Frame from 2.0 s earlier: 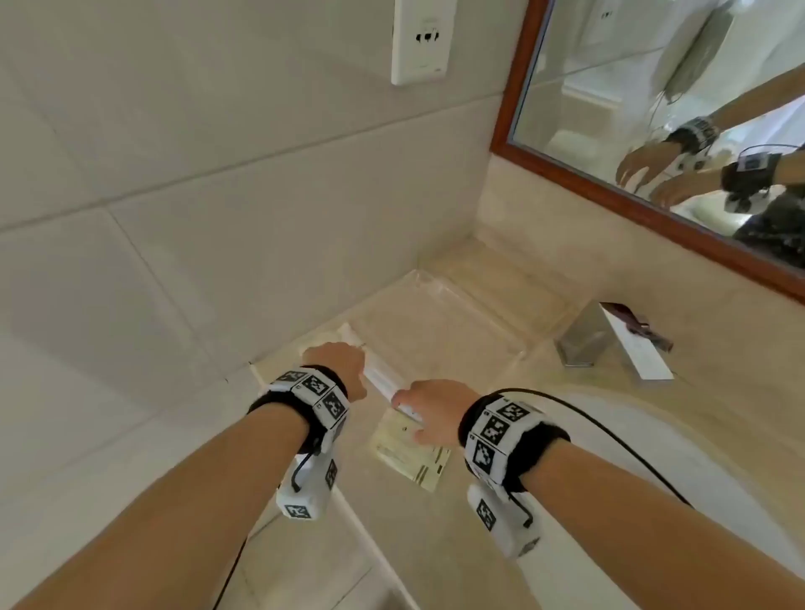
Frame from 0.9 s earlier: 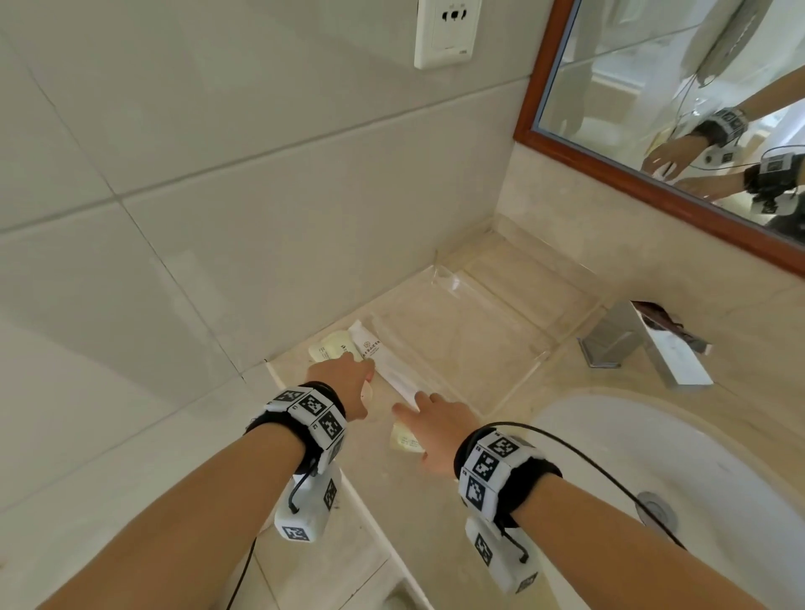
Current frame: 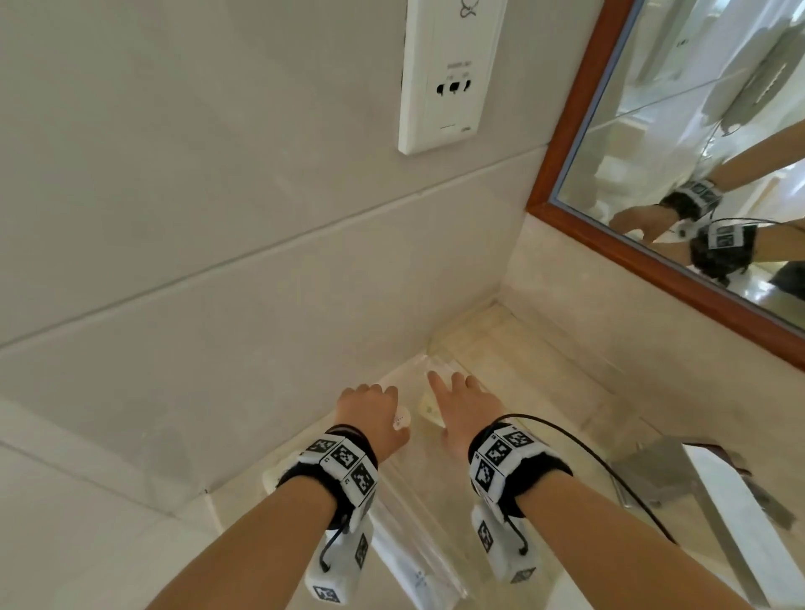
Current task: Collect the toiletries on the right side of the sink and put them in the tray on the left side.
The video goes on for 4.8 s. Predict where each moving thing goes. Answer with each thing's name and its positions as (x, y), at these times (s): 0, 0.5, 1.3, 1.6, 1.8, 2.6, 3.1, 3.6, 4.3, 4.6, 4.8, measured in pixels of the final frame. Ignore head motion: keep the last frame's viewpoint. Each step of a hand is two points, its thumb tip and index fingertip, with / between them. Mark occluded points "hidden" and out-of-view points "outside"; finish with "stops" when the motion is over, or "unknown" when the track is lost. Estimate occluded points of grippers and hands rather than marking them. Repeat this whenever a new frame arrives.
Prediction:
cream square sachet: (429, 405) (428, 378) (441, 404) (441, 404) (441, 404) (441, 404) (441, 404) (441, 404) hidden hidden hidden
small round soap: (402, 416) (413, 402) (398, 413) (398, 413) (398, 413) (398, 413) (398, 413) (398, 413) hidden hidden hidden
long white packet: (400, 543) (400, 543) (400, 543) (373, 539) (345, 495) (331, 517) (380, 421) (383, 452) (447, 508) stops
cream square sachet: (273, 478) (273, 478) (273, 478) (273, 478) (320, 508) (315, 459) (311, 424) (324, 401) (438, 399) (461, 411) (469, 419)
left hand: (406, 421)/(389, 395) (413, 408)/(393, 388) (373, 410)/(354, 387) (331, 476)/(317, 433) (343, 529)/(318, 456) (263, 543)/(293, 493) (286, 447)/(307, 409) (320, 418)/(323, 382) (427, 396)/(417, 353) (439, 397)/(441, 354) (460, 419)/(465, 394)
right hand: (449, 426)/(430, 368) (444, 456)/(442, 428) (425, 428)/(404, 409) (384, 517)/(360, 490) (379, 549)/(356, 517) (373, 569)/(334, 513) (422, 474)/(378, 423) (419, 482)/(387, 449) (486, 443)/(472, 425) (505, 454)/(497, 447) (501, 458)/(491, 450)

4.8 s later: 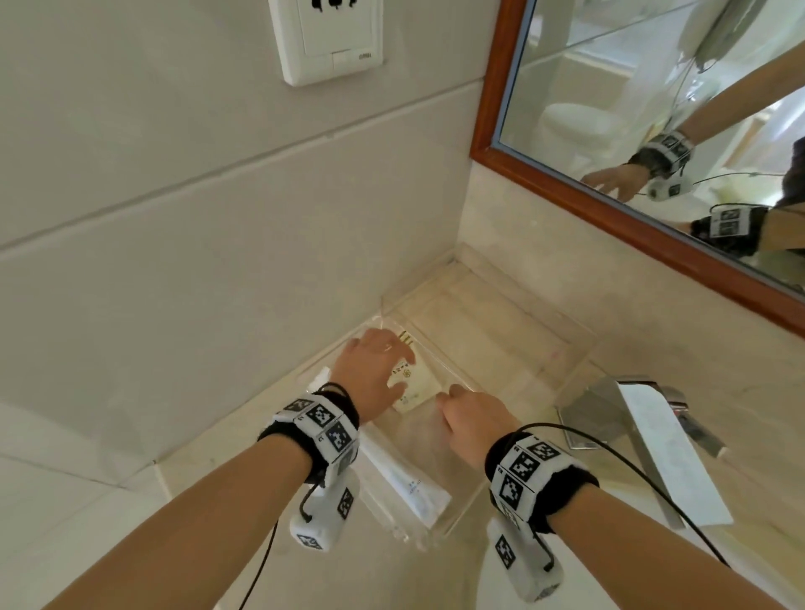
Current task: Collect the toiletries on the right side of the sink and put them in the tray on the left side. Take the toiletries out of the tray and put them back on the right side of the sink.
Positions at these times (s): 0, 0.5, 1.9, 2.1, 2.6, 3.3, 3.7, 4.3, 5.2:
cream square sachet: (414, 375) (407, 366) hidden hidden hidden hidden hidden (395, 364) (395, 364)
left hand: (407, 376)/(414, 352) (409, 394)/(409, 359) outside outside outside outside outside outside (378, 509)/(395, 471)
right hand: (449, 411)/(441, 405) (431, 412)/(425, 399) outside outside outside outside outside outside (514, 531)/(497, 466)

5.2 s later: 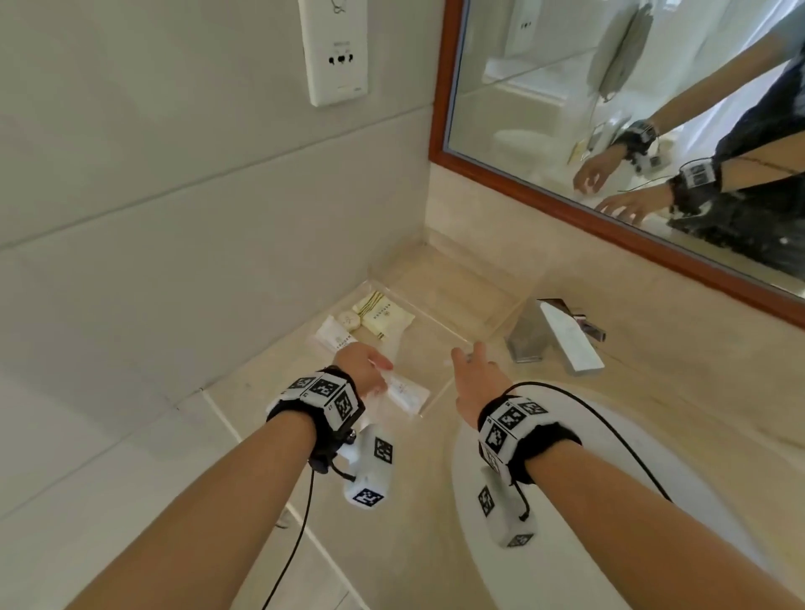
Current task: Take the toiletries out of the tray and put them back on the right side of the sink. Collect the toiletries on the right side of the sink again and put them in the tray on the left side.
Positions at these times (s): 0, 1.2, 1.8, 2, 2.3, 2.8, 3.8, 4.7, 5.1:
long white packet: (377, 392) (377, 364) (374, 355) stops
left hand: (379, 389)/(389, 369) (386, 356)/(372, 346) (388, 357)/(375, 343) (389, 356)/(378, 341) (389, 348)/(389, 335) (482, 350)/(492, 345) outside outside outside
right hand: (472, 394)/(459, 357) (426, 341)/(412, 320) (418, 341)/(406, 322) (426, 345)/(411, 327) (444, 337)/(430, 324) (559, 368)/(542, 352) outside outside outside

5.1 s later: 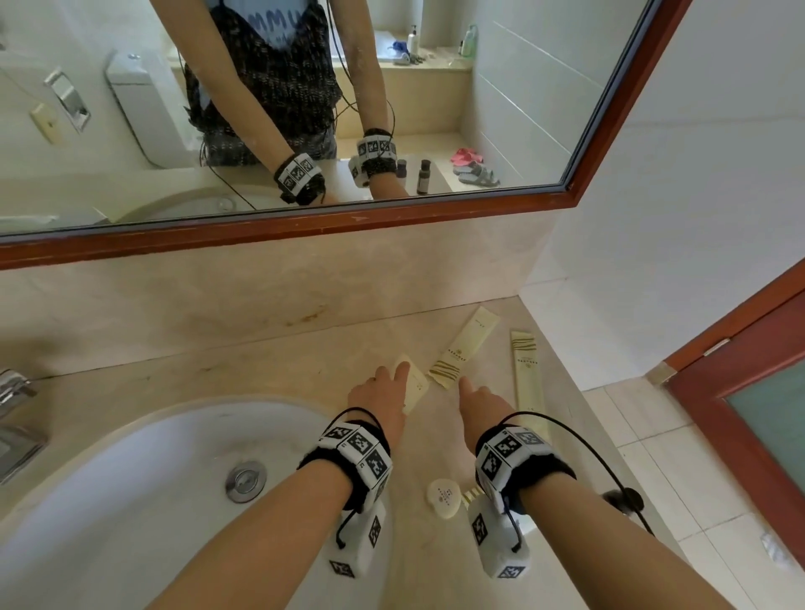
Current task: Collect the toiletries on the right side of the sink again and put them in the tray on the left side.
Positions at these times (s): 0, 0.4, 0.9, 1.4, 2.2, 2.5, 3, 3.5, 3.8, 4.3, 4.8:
cream square sachet: (413, 385) (355, 371) (132, 467) outside outside outside outside outside stops
left hand: (399, 407)/(403, 360) (336, 396)/(349, 346) (106, 505)/(120, 436) outside outside outside outside outside outside outside outside
right hand: (478, 426)/(466, 388) (431, 399)/(409, 355) (240, 471)/(197, 430) outside outside outside outside outside outside outside outside

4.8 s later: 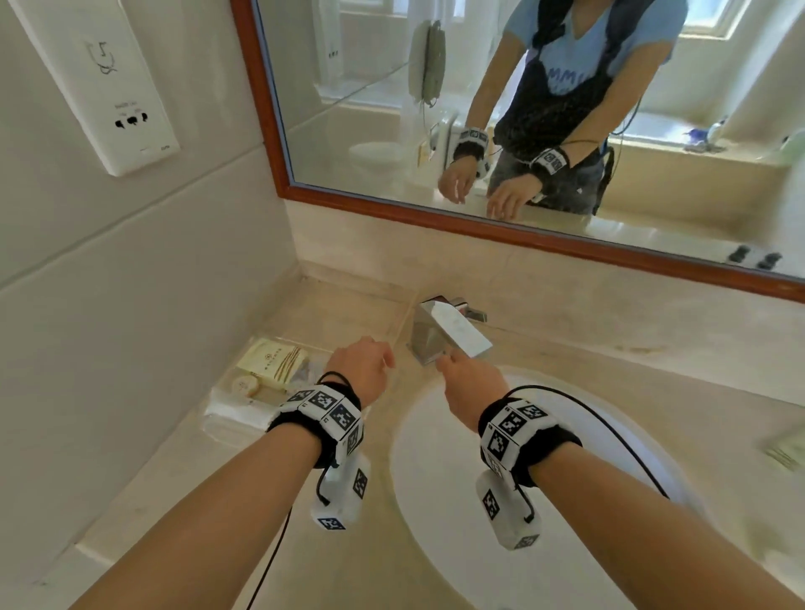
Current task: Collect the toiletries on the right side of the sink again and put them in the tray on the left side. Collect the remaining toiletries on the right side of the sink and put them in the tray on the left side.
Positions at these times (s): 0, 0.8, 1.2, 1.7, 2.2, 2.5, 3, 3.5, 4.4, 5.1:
small round soap: hidden (794, 572) (801, 582) (758, 549) (635, 476) (534, 453) (379, 418) (238, 386) (249, 384) (241, 382)
cream square sachet: hidden hidden outside outside (688, 474) (577, 443) (407, 396) (255, 354) (265, 357) (279, 358)
left hand: (376, 365)/(390, 363) (736, 515)/(744, 504) outside (755, 558)/(764, 531) (641, 493)/(640, 458) (522, 459)/(518, 424) (349, 424)/(345, 389) (244, 392)/(242, 364) (233, 385)/(254, 360) (260, 359)/(278, 343)
right hand: (455, 379)/(441, 363) outside outside outside (719, 501)/(687, 465) (590, 456)/(563, 428) (415, 429)/(399, 397) (292, 355)/(274, 347) (281, 371)/(276, 362) (314, 358)/(309, 343)

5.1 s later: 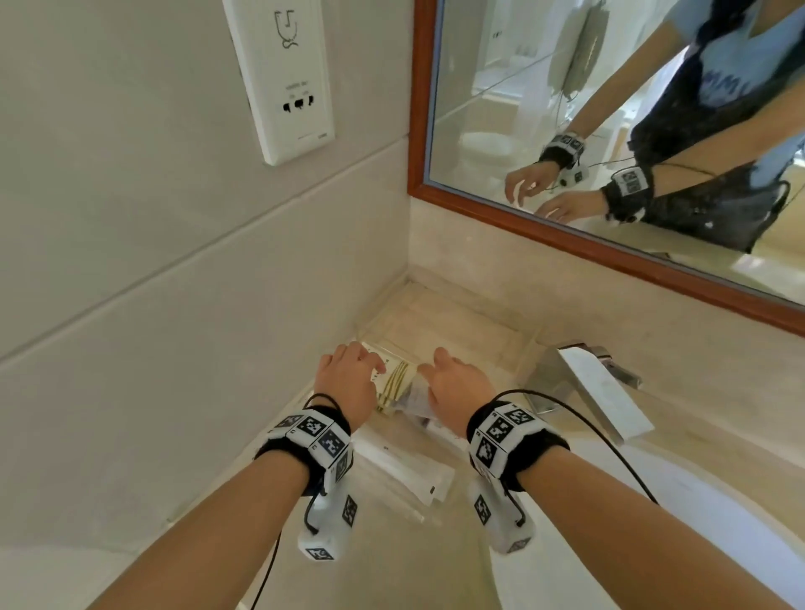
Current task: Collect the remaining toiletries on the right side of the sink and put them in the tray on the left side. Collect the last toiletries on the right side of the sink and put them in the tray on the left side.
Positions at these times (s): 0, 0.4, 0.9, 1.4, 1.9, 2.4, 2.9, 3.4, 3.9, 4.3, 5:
narrow cream packet: outside outside outside outside outside outside outside outside (654, 500) (513, 455) (423, 441)
long narrow cream packet: outside outside outside outside outside outside outside outside (719, 525) (568, 494) (434, 400)
left hand: (366, 376)/(385, 360) (477, 386)/(489, 380) (703, 541)/(701, 533) outside outside outside outside outside (645, 537)/(627, 482) (487, 474)/(487, 432) (380, 414)/(412, 395)
right hand: (423, 388)/(418, 367) (542, 426)/(526, 406) (786, 601)/(758, 560) outside outside outside outside outside (740, 583)/(758, 539) (592, 555)/(589, 496) (453, 436)/(448, 394)

